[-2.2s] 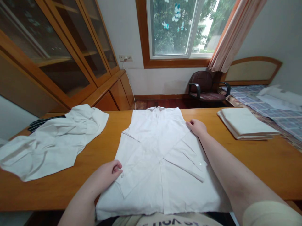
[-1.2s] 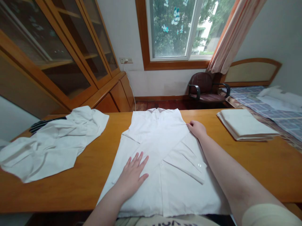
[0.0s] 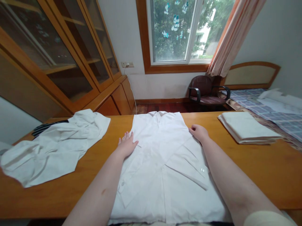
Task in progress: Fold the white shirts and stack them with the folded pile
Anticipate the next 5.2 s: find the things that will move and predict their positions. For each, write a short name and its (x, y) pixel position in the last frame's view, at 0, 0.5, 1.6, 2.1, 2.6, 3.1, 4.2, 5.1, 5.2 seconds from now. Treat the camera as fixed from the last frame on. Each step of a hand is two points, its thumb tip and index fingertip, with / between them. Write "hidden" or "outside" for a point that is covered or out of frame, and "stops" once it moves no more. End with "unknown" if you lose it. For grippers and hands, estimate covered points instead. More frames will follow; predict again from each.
white collared shirt: (162, 157) (163, 156) (163, 157) (163, 159) (163, 159) (163, 160) (164, 155) (164, 147) (164, 147)
left hand: (137, 140)/(132, 132) (141, 141)/(139, 134) (139, 138)/(139, 134) (135, 138)/(134, 132) (136, 136)/(132, 126) (138, 138)/(134, 130) (136, 127)/(133, 121) (138, 132)/(136, 125) (138, 133)/(136, 126)
right hand: (190, 129)/(192, 132) (186, 132)/(185, 130) (183, 132)/(184, 133) (188, 129)/(189, 129) (186, 129)/(189, 122) (187, 134)/(189, 134) (190, 120)/(191, 121) (187, 127)/(188, 130) (187, 127)/(189, 131)

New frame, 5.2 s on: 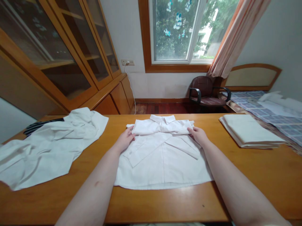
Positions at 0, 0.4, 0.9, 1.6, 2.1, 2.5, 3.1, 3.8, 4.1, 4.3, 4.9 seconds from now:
left hand: (136, 134)/(134, 126) (136, 136)/(132, 126) (133, 136)/(134, 130) (128, 131)/(129, 128) (135, 132)/(133, 126) (135, 136)/(133, 127) (134, 145)/(138, 144) (141, 150)/(146, 139) (144, 152)/(149, 141) (148, 150)/(149, 134) (149, 151)/(151, 149)
right hand: (188, 129)/(189, 133) (189, 128)/(190, 131) (192, 127)/(192, 132) (195, 126)/(194, 127) (194, 125)/(192, 123) (189, 131)/(189, 124) (189, 134)/(189, 139) (186, 143)/(181, 137) (183, 146)/(183, 144) (178, 148)/(182, 145) (185, 151)/(185, 149)

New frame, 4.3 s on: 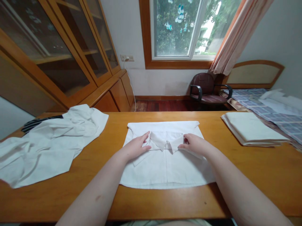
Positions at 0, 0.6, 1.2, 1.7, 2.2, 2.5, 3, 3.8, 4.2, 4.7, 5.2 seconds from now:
left hand: (150, 148)/(150, 131) (151, 149)/(152, 147) (151, 176)/(161, 153) (154, 171)/(164, 166) (134, 134)/(132, 133) (135, 137)/(132, 132) (135, 132)/(134, 126) (134, 135)/(132, 125) (134, 136)/(129, 127) (133, 131)/(131, 124) (131, 131)/(129, 128)
right hand: (180, 146)/(184, 143) (187, 149)/(187, 147) (183, 170)/(178, 158) (182, 170)/(174, 164) (193, 134)/(197, 138) (192, 135)/(196, 138) (192, 138)/(196, 142) (193, 134)/(197, 135) (192, 130)/(195, 126) (193, 128)/(195, 126) (195, 127)/(196, 126)

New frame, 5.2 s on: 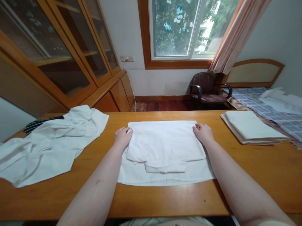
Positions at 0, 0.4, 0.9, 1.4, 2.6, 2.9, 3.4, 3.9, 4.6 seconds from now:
left hand: (131, 131)/(129, 128) (137, 126)/(132, 119) (152, 129)/(148, 121) (140, 128)/(128, 123) (138, 128)/(128, 123) (131, 124)/(128, 123) (131, 124)/(129, 120) (131, 123)/(132, 122) (131, 124)/(131, 123)
right hand: (194, 127)/(196, 125) (185, 125)/(186, 118) (167, 130)/(170, 121) (184, 125)/(193, 120) (185, 126)/(190, 121) (195, 123)/(196, 123) (195, 120)/(197, 118) (194, 124)/(193, 121) (196, 122)/(198, 122)

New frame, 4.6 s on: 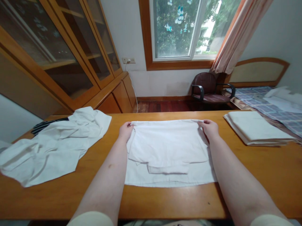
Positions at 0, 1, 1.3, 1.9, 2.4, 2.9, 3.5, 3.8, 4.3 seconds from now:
white collared shirt: (168, 151) (169, 150) (168, 140) (168, 151) (168, 151) (168, 149) (170, 149) stops
left hand: (134, 126)/(134, 124) (141, 147)/(141, 142) (144, 139)/(143, 135) (128, 147)/(127, 144) (177, 187)/(183, 168) (179, 177)/(177, 155) (176, 173)/(174, 158) (171, 175)/(171, 160) (131, 150)/(133, 147)
right hand: (198, 123)/(200, 123) (196, 148)/(196, 144) (194, 136)/(194, 138) (208, 143)/(209, 144) (200, 147)/(193, 139) (185, 147)/(176, 142) (189, 157)/(181, 156) (185, 163)/(183, 159) (183, 157)/(182, 159)

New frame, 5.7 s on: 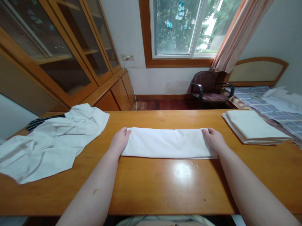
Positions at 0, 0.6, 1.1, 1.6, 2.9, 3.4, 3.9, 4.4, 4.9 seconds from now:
white collared shirt: (168, 143) (168, 141) (168, 141) (168, 141) (165, 132) stops
left hand: (130, 130)/(129, 133) (132, 130)/(128, 121) (132, 133)/(130, 135) (131, 133)/(129, 133) (160, 133)/(158, 124) (151, 130)/(146, 123) (139, 126)/(135, 122) (160, 133)/(158, 125) (137, 129)/(129, 125)
right hand: (202, 129)/(203, 134) (200, 130)/(201, 134) (197, 135)/(198, 136) (198, 137)/(197, 136) (163, 133)/(166, 123) (171, 128)/(175, 121) (187, 123)/(195, 119) (163, 133)/(163, 125) (180, 124)/(188, 118)

